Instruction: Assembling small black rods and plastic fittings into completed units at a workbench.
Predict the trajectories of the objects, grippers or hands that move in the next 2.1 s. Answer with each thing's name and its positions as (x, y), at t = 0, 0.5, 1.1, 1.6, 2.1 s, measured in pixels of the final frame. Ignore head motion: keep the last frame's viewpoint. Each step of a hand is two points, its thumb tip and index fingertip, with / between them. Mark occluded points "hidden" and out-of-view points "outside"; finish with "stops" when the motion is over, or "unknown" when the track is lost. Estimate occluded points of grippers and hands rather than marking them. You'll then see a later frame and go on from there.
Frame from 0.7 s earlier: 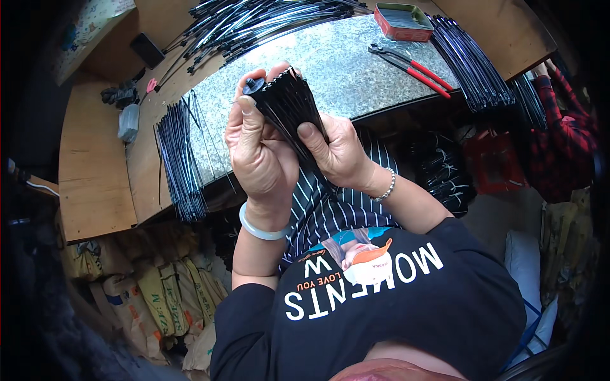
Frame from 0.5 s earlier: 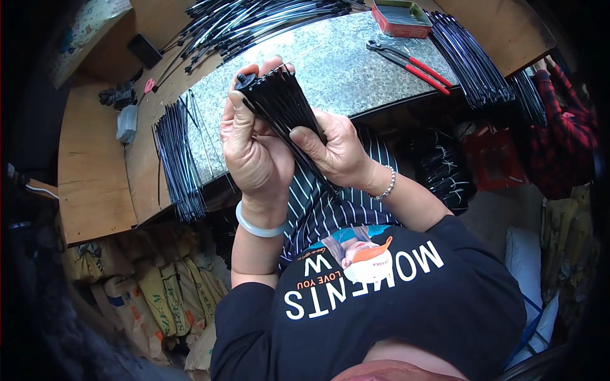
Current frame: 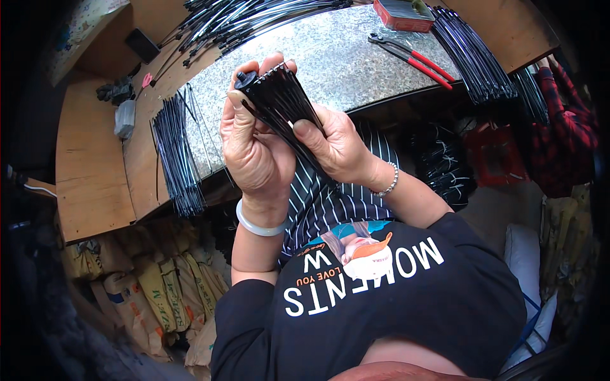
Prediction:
left hand: (221, 98)/(249, 63) (223, 86)/(248, 55) (227, 87)/(265, 61) (230, 94)/(266, 66) (246, 86)/(249, 61)
right hand: (293, 128)/(284, 122) (293, 123)/(296, 110) (296, 127)/(297, 112) (293, 126)/(295, 115) (291, 122)/(299, 107)

